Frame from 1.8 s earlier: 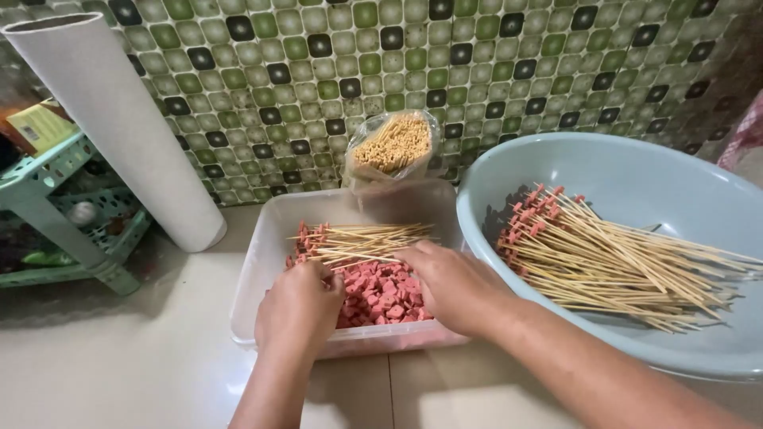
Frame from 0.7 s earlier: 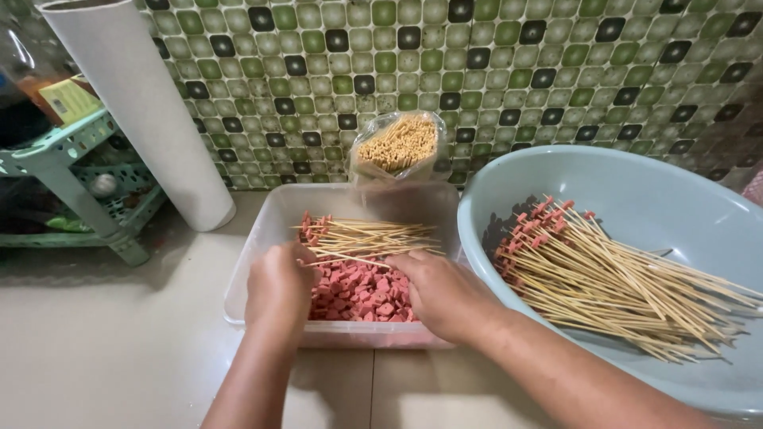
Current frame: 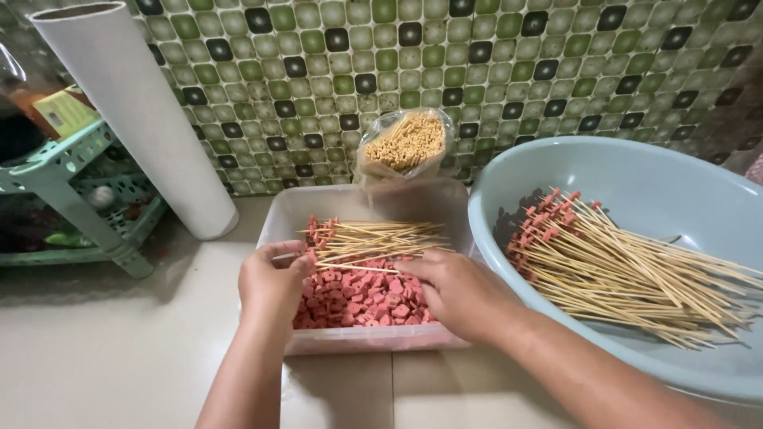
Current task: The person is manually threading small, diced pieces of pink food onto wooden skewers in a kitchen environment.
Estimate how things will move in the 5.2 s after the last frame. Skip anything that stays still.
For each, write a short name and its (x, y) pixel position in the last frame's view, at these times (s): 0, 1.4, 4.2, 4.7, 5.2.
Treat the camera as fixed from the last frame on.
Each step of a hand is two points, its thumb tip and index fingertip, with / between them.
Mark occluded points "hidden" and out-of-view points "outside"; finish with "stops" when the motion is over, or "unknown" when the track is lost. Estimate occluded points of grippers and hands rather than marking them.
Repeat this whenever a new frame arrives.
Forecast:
wooden skewer: (358, 268) (365, 266) (370, 235) (366, 235) hidden
left hand: (309, 258)/(301, 248) (316, 267)/(324, 248) unknown
right hand: (428, 283)/(398, 272) (434, 280)/(400, 265) (411, 260)/(389, 245) (416, 219)/(395, 207) (427, 143)/(419, 129)

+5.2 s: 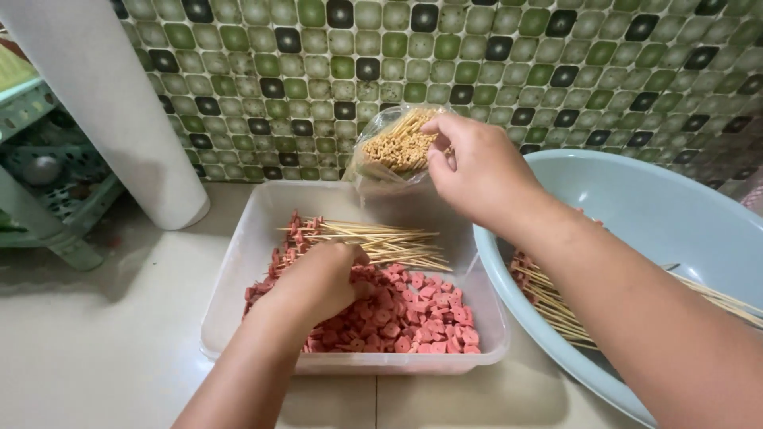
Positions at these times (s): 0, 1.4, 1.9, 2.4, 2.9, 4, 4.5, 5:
wooden skewer: hidden hidden hidden (444, 125) (410, 214) (377, 281) (371, 246) (369, 267)
left hand: (367, 291)/(365, 268) (363, 277)/(366, 272) (361, 276)/(368, 270) (366, 275)/(369, 267) (375, 238)/(373, 251) (359, 235)/(361, 244) (380, 323)/(364, 313) (356, 324)/(372, 319)
right hand: (434, 153)/(425, 136) (434, 158)/(443, 164) (433, 159)/(442, 164) (452, 124)/(449, 126) (416, 206)/(412, 206) (404, 346)/(392, 273) (453, 300)/(405, 266) (428, 295)/(389, 283)

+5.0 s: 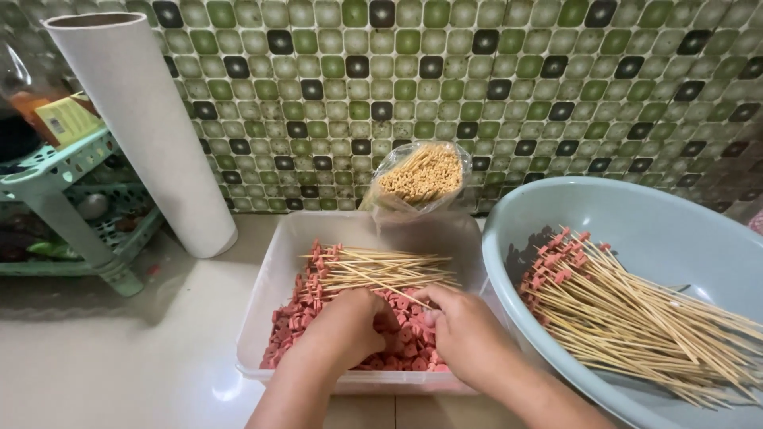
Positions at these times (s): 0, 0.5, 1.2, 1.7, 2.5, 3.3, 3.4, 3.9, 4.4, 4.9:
wooden skewer: (391, 288) (391, 284) (373, 281) (373, 276) (377, 282) (381, 293) (381, 293) (385, 283) hidden hidden
diced pink food piece: hidden hidden (333, 264) (326, 255) (327, 260) (340, 279) (342, 280) hidden hidden hidden
left hand: (380, 343)/(395, 339) (394, 329)/(402, 333) (336, 268)/(342, 275) (321, 258)/(327, 258) (323, 274)/(325, 251) (324, 287)/(346, 276) (328, 288)/(347, 275) (361, 295)/(364, 292) (369, 301)/(362, 307) (356, 309)/(356, 310)
right hand: (447, 314)/(410, 303) (444, 307)/(412, 299) (430, 310)/(404, 286) (431, 309)/(405, 284) (433, 310)/(407, 286) (433, 312)/(410, 295) (432, 312)/(408, 294) (439, 283)/(419, 283) (433, 286)/(410, 276) (420, 277)/(404, 272)

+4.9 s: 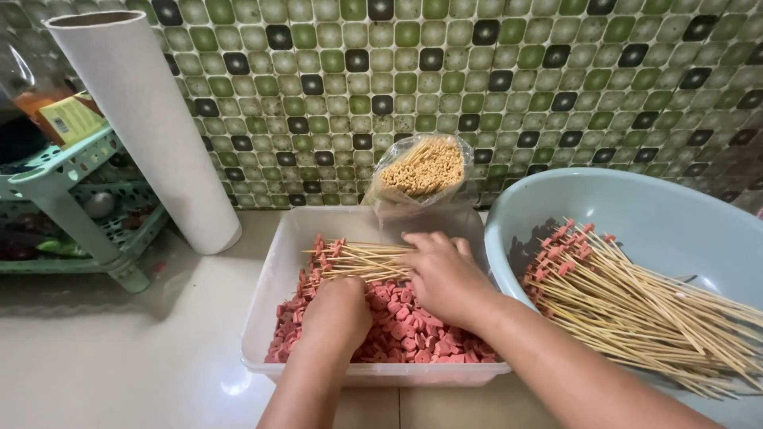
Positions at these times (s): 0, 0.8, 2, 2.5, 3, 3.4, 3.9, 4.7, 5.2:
wooden skewer: hidden hidden (416, 238) (421, 276) (438, 276) (384, 271) (376, 289) (383, 285) (383, 284)
left hand: (355, 309)/(355, 310) (377, 301)/(363, 312) (357, 294)/(359, 304) (370, 280)/(361, 295) (361, 260)/(350, 294) (354, 272)/(359, 279) (324, 268)/(338, 274) (336, 264)/(350, 274) (346, 263)/(351, 273)
right hand: (418, 277)/(403, 271) (438, 188)/(438, 195) (407, 240)/(438, 224) (398, 299)/(392, 273) (433, 281)/(405, 291) (438, 302)/(407, 269) (426, 316)/(398, 289) (434, 313)/(405, 287) (433, 312)/(404, 287)

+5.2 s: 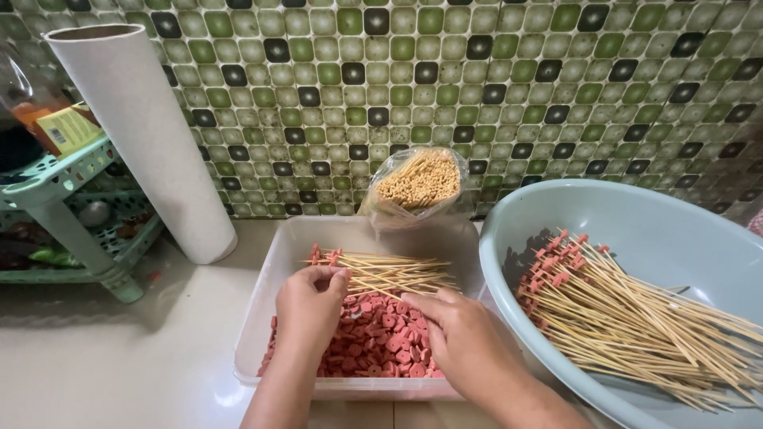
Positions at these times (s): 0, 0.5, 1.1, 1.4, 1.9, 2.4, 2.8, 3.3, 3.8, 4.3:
left hand: (345, 271)/(349, 281) (348, 276)/(352, 274) (363, 301)/(373, 270) (351, 297)/(359, 298) (373, 226)/(349, 244) (401, 208)/(401, 190) (405, 199)/(410, 203) (400, 200)/(412, 197) (405, 186)/(409, 190) (395, 199)/(412, 201)
right hand: (431, 320)/(403, 295) (433, 319)/(404, 293) (432, 317)/(403, 295) (430, 316)/(409, 293) (423, 321)/(406, 313) (418, 326)/(415, 336) (421, 327)/(417, 339) (422, 325)/(420, 342) (426, 329)/(425, 348) (429, 327)/(433, 347)

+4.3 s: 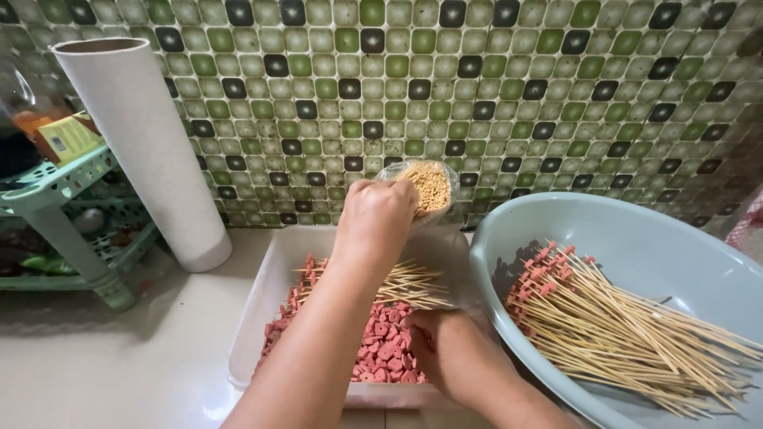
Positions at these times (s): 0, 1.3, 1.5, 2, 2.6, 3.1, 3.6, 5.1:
wooden skewer: hidden (434, 269) (429, 264) (425, 296) (421, 299) (391, 301) (380, 300) (381, 304)
left hand: (389, 210)/(404, 213) (428, 311)/(411, 279) (389, 313)/(384, 294) (372, 332)/(363, 313) (334, 305)/(338, 289) (314, 304)/(321, 296) (309, 300)/(318, 299) (358, 341)/(352, 344)
right hand: (420, 337)/(424, 356) (424, 260)/(417, 253) (422, 263)/(416, 255) (415, 296)/(411, 277) (451, 340)/(434, 329) (427, 326)/(411, 321) (423, 323)/(404, 318) (422, 324)/(411, 330)

